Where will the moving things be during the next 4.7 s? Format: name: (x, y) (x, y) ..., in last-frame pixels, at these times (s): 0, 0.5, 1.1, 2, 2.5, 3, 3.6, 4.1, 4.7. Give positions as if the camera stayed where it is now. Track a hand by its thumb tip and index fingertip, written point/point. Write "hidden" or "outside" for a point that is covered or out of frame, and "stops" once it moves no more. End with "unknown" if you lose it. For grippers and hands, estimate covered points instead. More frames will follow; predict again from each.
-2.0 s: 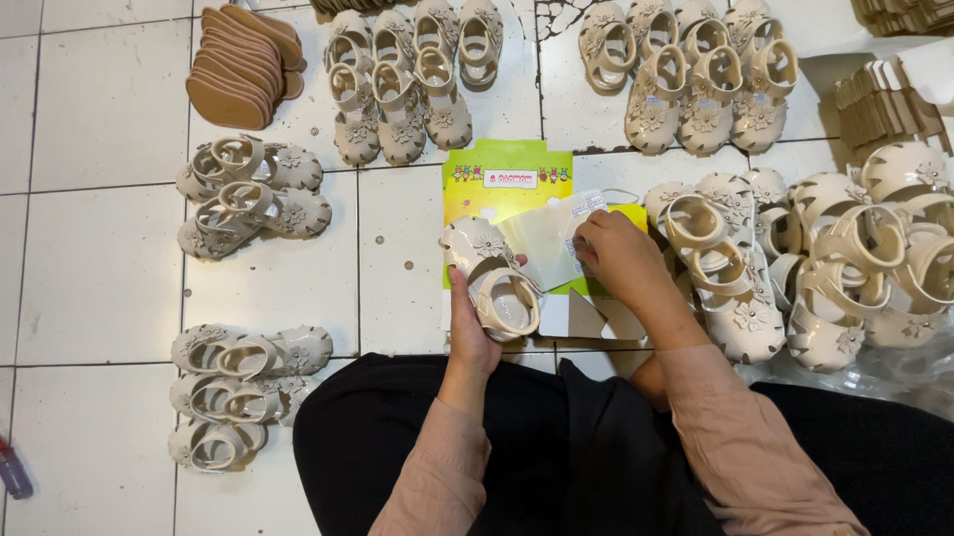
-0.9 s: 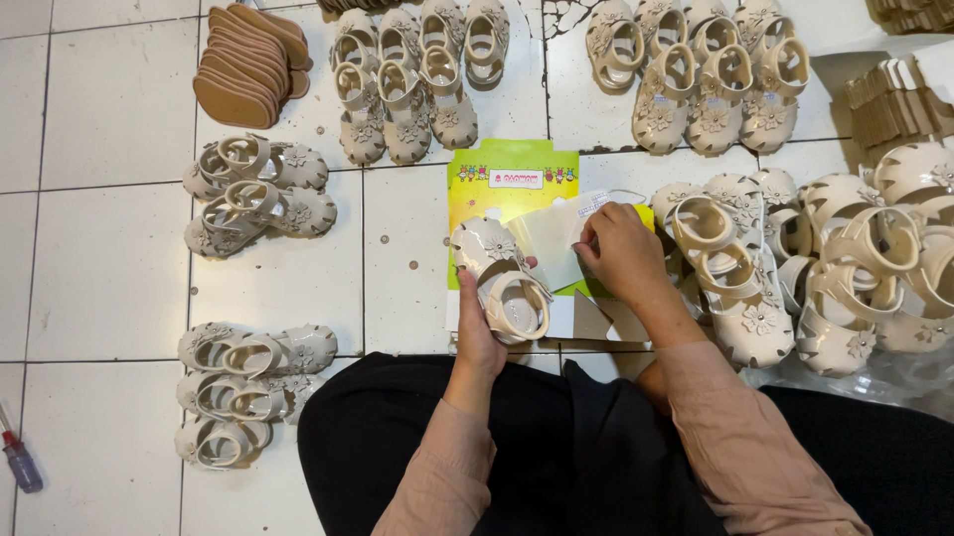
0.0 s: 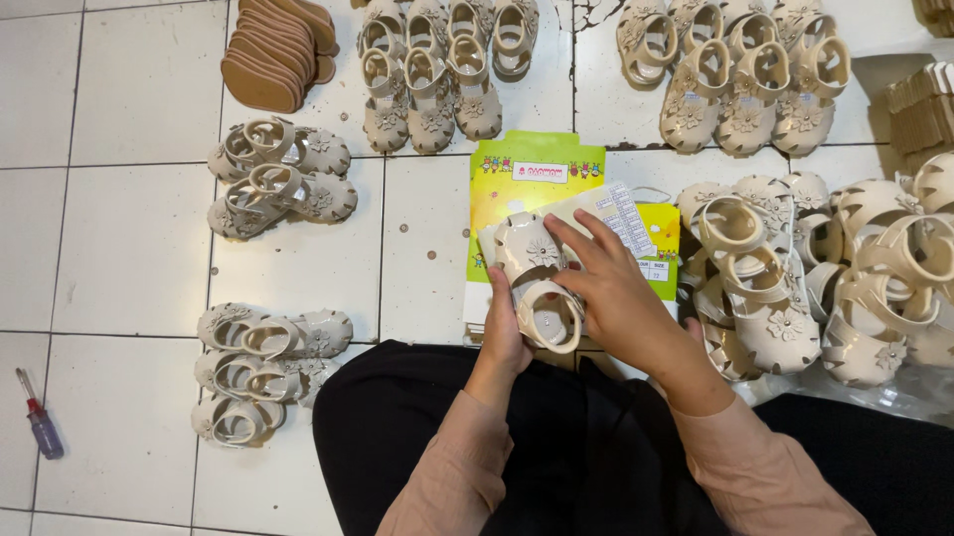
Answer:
cream flower sandal: (537, 281) (536, 281) (535, 279) (534, 278) (490, 269) (491, 266) (485, 264) (486, 260) (448, 268)
left hand: (489, 269)/(544, 255) (489, 267)/(546, 254) (488, 266)/(546, 253) (488, 266)/(536, 249) (440, 273)/(497, 231) (441, 268)/(495, 232) (436, 267)/(488, 230) (442, 272)/(455, 232) (415, 277)/(431, 246)
right hand: (576, 296)/(555, 284) (572, 293)/(557, 283) (576, 294)/(553, 281) (577, 290)/(551, 273) (522, 324)/(522, 308) (518, 330)/(516, 310) (522, 324)/(509, 306) (538, 312)/(528, 295) (514, 321)/(516, 255)

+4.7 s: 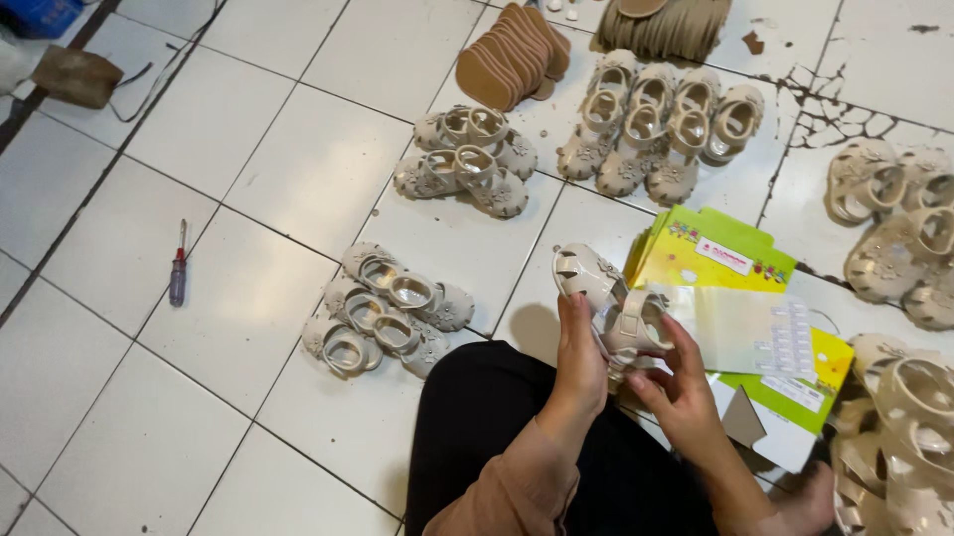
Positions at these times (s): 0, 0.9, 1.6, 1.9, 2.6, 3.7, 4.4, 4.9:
cream flower sandal: (611, 302) (415, 196) stops
cream flower sandal: (902, 380) hidden hidden hidden hidden (877, 376) (946, 373) outside
bunch of cream sandals: (385, 313) (385, 313) (384, 315) (375, 321) (322, 351) (415, 354) stops
left hand: (571, 296)/(585, 275) (431, 281)/(432, 269) (378, 326)/(342, 316) (385, 357)/(336, 351) (328, 383)/(274, 389) (650, 322)/(660, 314) (664, 332)/(675, 323) (664, 330)/(677, 323)
right hand: (635, 378)/(664, 318) (432, 219)/(444, 212) (442, 296)/(420, 249) (428, 312)/(381, 267) (389, 330)/(346, 281) (870, 384)/(884, 382) outside outside

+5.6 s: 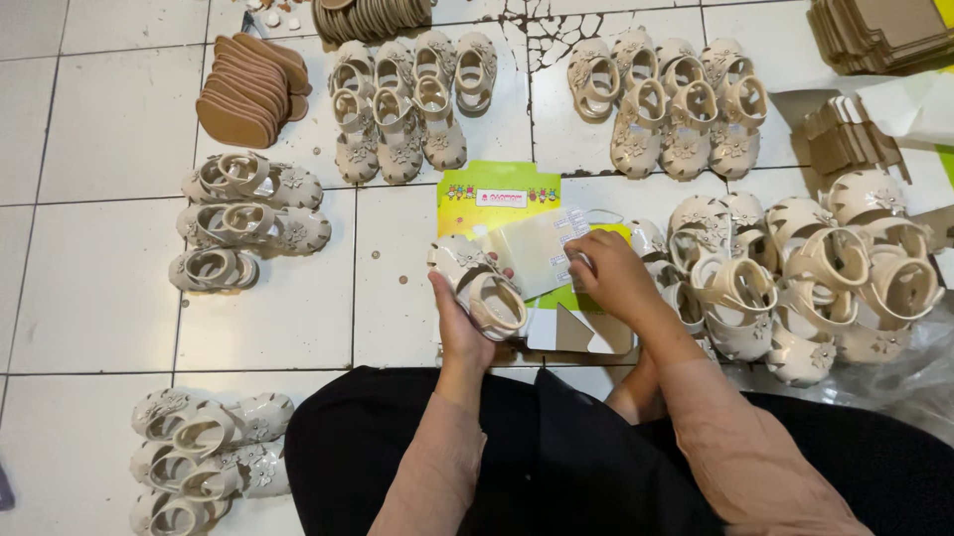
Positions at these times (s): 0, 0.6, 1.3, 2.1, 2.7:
cream flower sandal: (477, 286) (486, 285) (488, 285) (508, 289) (504, 288)
left hand: (431, 275)/(481, 251) (442, 274)/(486, 251) (445, 272)/(490, 253) (462, 272)/(514, 261) (458, 274)/(508, 260)
right hand: (571, 265)/(568, 248) (560, 268)/(564, 258) (558, 273)/(568, 260) (549, 277)/(549, 223) (536, 279)/(543, 224)

